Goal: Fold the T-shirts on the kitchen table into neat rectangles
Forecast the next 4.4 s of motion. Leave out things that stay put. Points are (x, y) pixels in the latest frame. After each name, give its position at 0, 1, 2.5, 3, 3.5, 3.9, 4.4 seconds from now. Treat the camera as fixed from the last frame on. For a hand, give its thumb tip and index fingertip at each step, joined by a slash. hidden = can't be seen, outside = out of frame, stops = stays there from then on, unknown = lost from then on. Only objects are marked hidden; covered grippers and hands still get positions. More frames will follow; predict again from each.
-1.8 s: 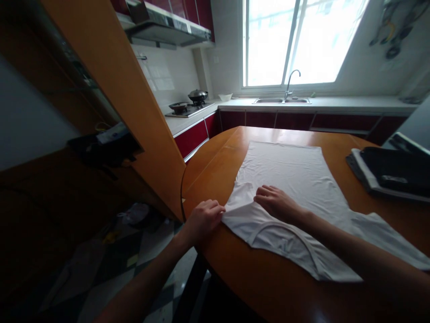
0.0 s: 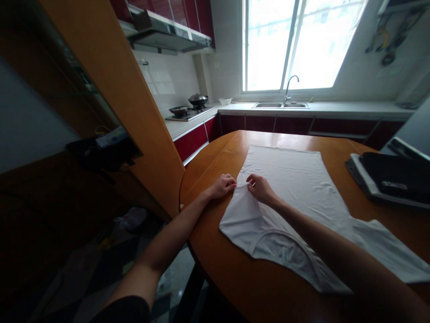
left hand: (236, 185)/(236, 187) (255, 203)/(256, 188) (245, 210)/(250, 196) (245, 197)/(244, 184) (240, 190)/(238, 183) (253, 195)/(258, 185) (247, 187)/(249, 186)
right hand: (250, 187)/(246, 184) (266, 223)/(262, 207) (259, 233)/(252, 226) (257, 239)/(251, 226) (257, 241)/(252, 230) (257, 238)/(252, 224) (257, 241)/(252, 224)

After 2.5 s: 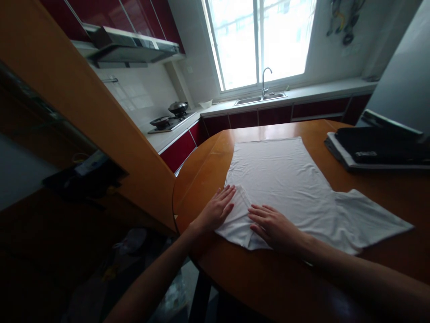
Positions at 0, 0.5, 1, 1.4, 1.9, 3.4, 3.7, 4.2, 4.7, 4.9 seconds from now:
white T-shirt: (281, 190) (281, 189) (280, 188) (279, 188) (281, 188) (269, 185) (270, 185) (269, 183) (278, 180) (274, 180)
left hand: (236, 208)/(239, 193) (235, 195)/(233, 183) (231, 190)/(228, 183) (243, 192)/(246, 181) (236, 184)/(239, 184) (244, 191)/(245, 180) (251, 203)/(248, 188) (266, 193)/(266, 179) (330, 178)/(329, 180) (322, 185)/(315, 175)
right hand: (251, 227)/(245, 221) (250, 233)/(244, 222) (251, 234)/(246, 225) (251, 231)/(245, 219) (251, 234)/(245, 219) (317, 192)/(311, 185) (405, 212)/(405, 208) (388, 219)/(393, 220) (345, 192)/(341, 180) (332, 173)/(327, 170)

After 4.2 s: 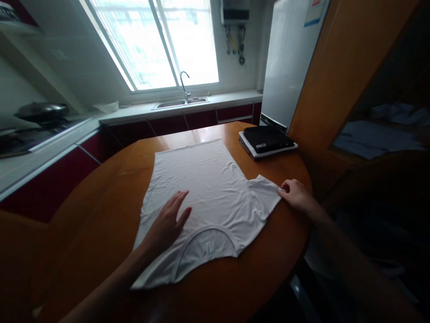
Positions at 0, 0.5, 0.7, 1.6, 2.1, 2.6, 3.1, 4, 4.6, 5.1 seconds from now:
left hand: (190, 209)/(189, 193) (238, 176)/(241, 176) (236, 183)/(233, 174) (230, 196)/(236, 187) (228, 197)/(235, 192) (244, 208)/(248, 192) (259, 235)/(261, 224) (263, 242)/(264, 225) (263, 239)/(264, 225) (234, 189)/(238, 187)
right hand: (280, 192)/(282, 191) (249, 184)/(245, 175) (240, 170)/(237, 169) (243, 174)/(245, 181) (242, 180)/(245, 182) (243, 173)/(243, 177) (244, 173)/(242, 176) (242, 174)/(243, 178) (235, 180)/(235, 180) (245, 174)/(244, 175)

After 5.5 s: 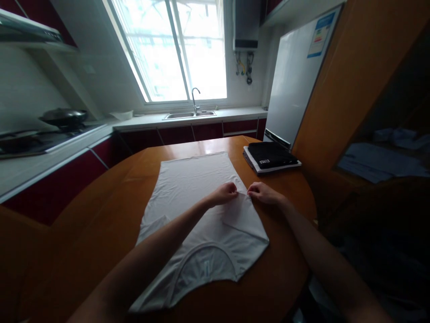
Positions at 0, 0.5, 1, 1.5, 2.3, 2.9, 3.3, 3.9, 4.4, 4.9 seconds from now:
left hand: (237, 194)/(237, 194) (234, 200)/(243, 193) (241, 208)/(249, 197) (193, 191)/(197, 179) (164, 219)/(164, 219) (172, 223)/(174, 211) (182, 230)/(182, 213) (184, 231)/(184, 213) (206, 230)/(212, 223) (223, 221)/(225, 222)
right hand: (249, 195)/(248, 196) (248, 196)/(248, 196) (247, 196)/(248, 196) (237, 196)/(233, 187) (226, 220)/(229, 201) (234, 205)/(234, 191) (228, 217)/(228, 200) (253, 184)/(253, 171) (243, 195)/(240, 195) (243, 197)/(243, 197)

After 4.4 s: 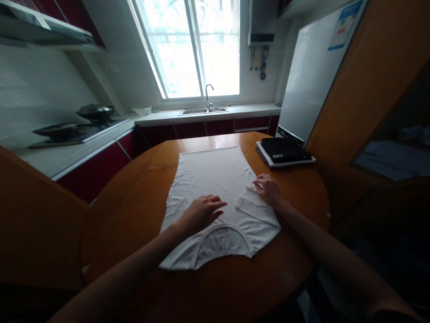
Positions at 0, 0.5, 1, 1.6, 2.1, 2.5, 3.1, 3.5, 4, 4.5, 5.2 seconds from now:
left hand: (222, 212)/(228, 206) (238, 206)/(239, 207) (248, 189)/(251, 187) (248, 186)/(248, 182) (255, 199)/(258, 186) (233, 180)/(232, 167) (186, 207)/(185, 194) (180, 208)/(181, 195) (183, 235)/(186, 216) (180, 247)/(186, 226) (157, 275)/(167, 272)
right hand: (255, 184)/(252, 185) (256, 187)/(255, 187) (262, 182)/(259, 184) (260, 185)/(258, 188) (258, 192)/(255, 182) (261, 187)/(261, 177) (242, 203)/(245, 190) (258, 185)/(258, 174) (248, 211)/(244, 195) (255, 224)/(249, 207) (278, 236)/(271, 236)

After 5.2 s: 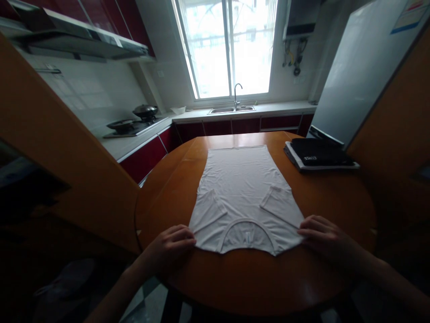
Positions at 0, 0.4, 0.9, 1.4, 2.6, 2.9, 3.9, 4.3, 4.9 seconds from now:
white T-shirt: (243, 187) (243, 187) (242, 186) (241, 183) (240, 168) stops
left hand: (191, 246)/(198, 246) (191, 242)/(196, 244) (196, 214)/(197, 217) (202, 207)/(203, 207) (207, 164)/(206, 164) (210, 166)/(209, 166) (230, 174)/(232, 167) (230, 174)/(233, 166) (204, 191)/(210, 185)
right hand: (306, 240)/(297, 237) (306, 239)/(301, 242) (298, 213)/(298, 217) (287, 201)/(289, 206) (271, 159)/(273, 161) (268, 160)/(269, 162) (251, 171)/(252, 163) (253, 170)/(251, 163) (275, 184)/(270, 180)

